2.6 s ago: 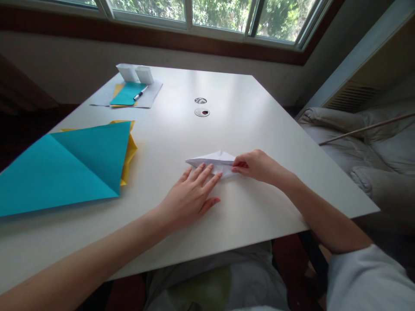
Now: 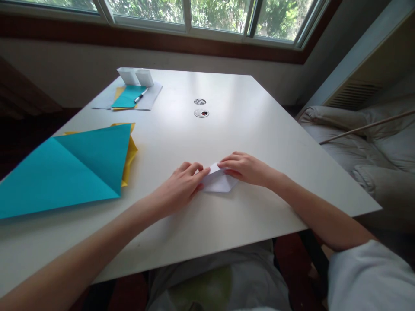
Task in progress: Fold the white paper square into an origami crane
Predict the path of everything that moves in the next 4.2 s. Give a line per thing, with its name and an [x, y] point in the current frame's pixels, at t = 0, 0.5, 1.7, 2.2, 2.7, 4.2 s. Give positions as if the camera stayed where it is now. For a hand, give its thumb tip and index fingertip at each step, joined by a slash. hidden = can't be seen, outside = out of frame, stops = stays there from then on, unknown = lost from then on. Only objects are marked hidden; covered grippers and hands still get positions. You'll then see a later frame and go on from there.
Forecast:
right hand: [226, 171]/[218, 169] [226, 172]/[221, 173] [230, 173]/[219, 167] [232, 170]/[226, 170] [234, 170]/[236, 162] [248, 170]/[249, 164]

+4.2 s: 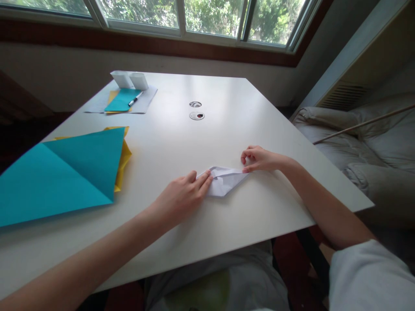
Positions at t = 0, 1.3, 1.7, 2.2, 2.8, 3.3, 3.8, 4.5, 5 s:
left hand: [198, 189]/[213, 179] [196, 195]/[199, 183] [207, 205]/[206, 184] [213, 210]/[208, 186] [211, 209]/[208, 189] [212, 210]/[207, 188] [213, 210]/[208, 189] [215, 209]/[211, 184] [227, 203]/[218, 180]
right hand: [244, 171]/[244, 165] [228, 182]/[223, 172] [226, 183]/[223, 178] [216, 177]/[211, 174] [215, 180]/[212, 180] [215, 181]/[212, 180] [226, 178]/[220, 173] [229, 179]/[226, 179] [230, 180]/[225, 179]

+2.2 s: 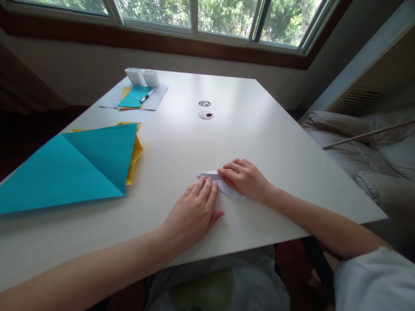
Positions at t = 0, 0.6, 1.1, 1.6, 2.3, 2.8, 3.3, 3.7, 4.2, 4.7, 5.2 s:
white folded origami paper: [226, 184] [224, 184] [224, 185] [227, 184] [229, 182] [232, 183] [232, 184] [232, 180] [237, 183] stops
left hand: [222, 210]/[217, 185] [221, 208]/[218, 188] [221, 209]/[216, 187] [222, 210]/[217, 188] [225, 209]/[220, 184] [237, 203]/[227, 180] [235, 203]/[228, 179] [232, 198]/[222, 185] [234, 197]/[232, 188] [234, 198]/[237, 182] [235, 198]/[235, 185]
right hand: [226, 177]/[220, 174] [225, 180]/[221, 179] [224, 181]/[221, 180] [236, 179]/[230, 173] [239, 179]/[235, 179] [240, 181]/[234, 179] [241, 180]/[236, 178] [245, 176]/[240, 172] [244, 177]/[238, 175] [245, 176]/[239, 172] [246, 165]/[243, 164]

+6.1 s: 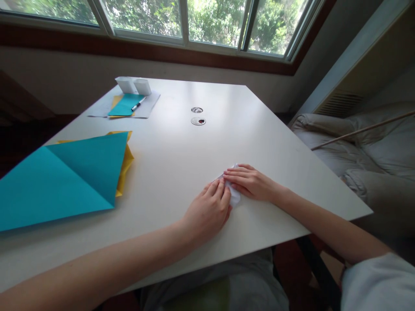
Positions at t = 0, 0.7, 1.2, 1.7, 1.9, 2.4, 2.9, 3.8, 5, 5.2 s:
white folded origami paper: [229, 187] [229, 188] [219, 177] [219, 178] [220, 177] [219, 178] [220, 180] [208, 182] [217, 181] [218, 181]
left hand: [228, 204]/[229, 188] [229, 205]/[230, 188] [226, 193]/[220, 180] [208, 186]/[211, 188] [219, 203]/[223, 189] [222, 204]/[224, 185] [227, 206]/[218, 180] [190, 186]/[197, 187] [186, 183]/[186, 186] [183, 186]/[191, 185]
right hand: [235, 184]/[224, 179] [234, 182]/[228, 172] [240, 175]/[231, 165] [234, 187]/[226, 178] [234, 184]/[227, 174] [233, 186]/[227, 179] [235, 185]/[227, 180] [212, 187]/[212, 184] [203, 188]/[192, 186] [203, 188]/[191, 186]

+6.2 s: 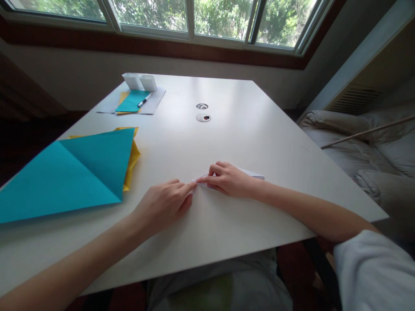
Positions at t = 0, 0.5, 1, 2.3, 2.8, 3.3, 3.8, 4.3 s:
left hand: [190, 194]/[196, 186] [187, 189]/[194, 185] [185, 190]/[195, 184] [193, 187]/[200, 181] [201, 191]/[200, 191] [198, 195]/[212, 189] [184, 193]/[198, 191] [184, 193]/[194, 189]
right hand: [208, 185]/[197, 182] [208, 186]/[197, 183] [207, 185]/[200, 181] [206, 184]/[203, 178] [235, 182]/[222, 175] [239, 183]/[227, 176] [247, 178]/[240, 174] [247, 177]/[240, 174]

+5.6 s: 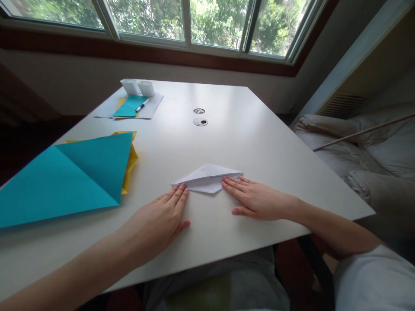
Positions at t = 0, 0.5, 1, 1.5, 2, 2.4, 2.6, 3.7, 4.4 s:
white folded origami paper: [209, 179] [210, 179] [210, 180] [211, 178] [212, 179] [211, 181] [211, 182] [210, 193] [220, 194]
left hand: [188, 219]/[187, 195] [199, 201]/[200, 178] [194, 190]/[201, 183] [195, 188]/[201, 184] [195, 180]/[200, 176] [195, 178]/[198, 177] [193, 194]/[198, 192] [200, 191]/[206, 187] [209, 193]/[214, 192]
right hand: [233, 214]/[221, 186] [230, 200]/[221, 183] [229, 188]/[222, 183] [227, 184]/[224, 182] [227, 173]/[224, 173] [226, 175]/[223, 173] [229, 188]/[223, 184] [225, 190]/[215, 187] [222, 184]/[215, 185]

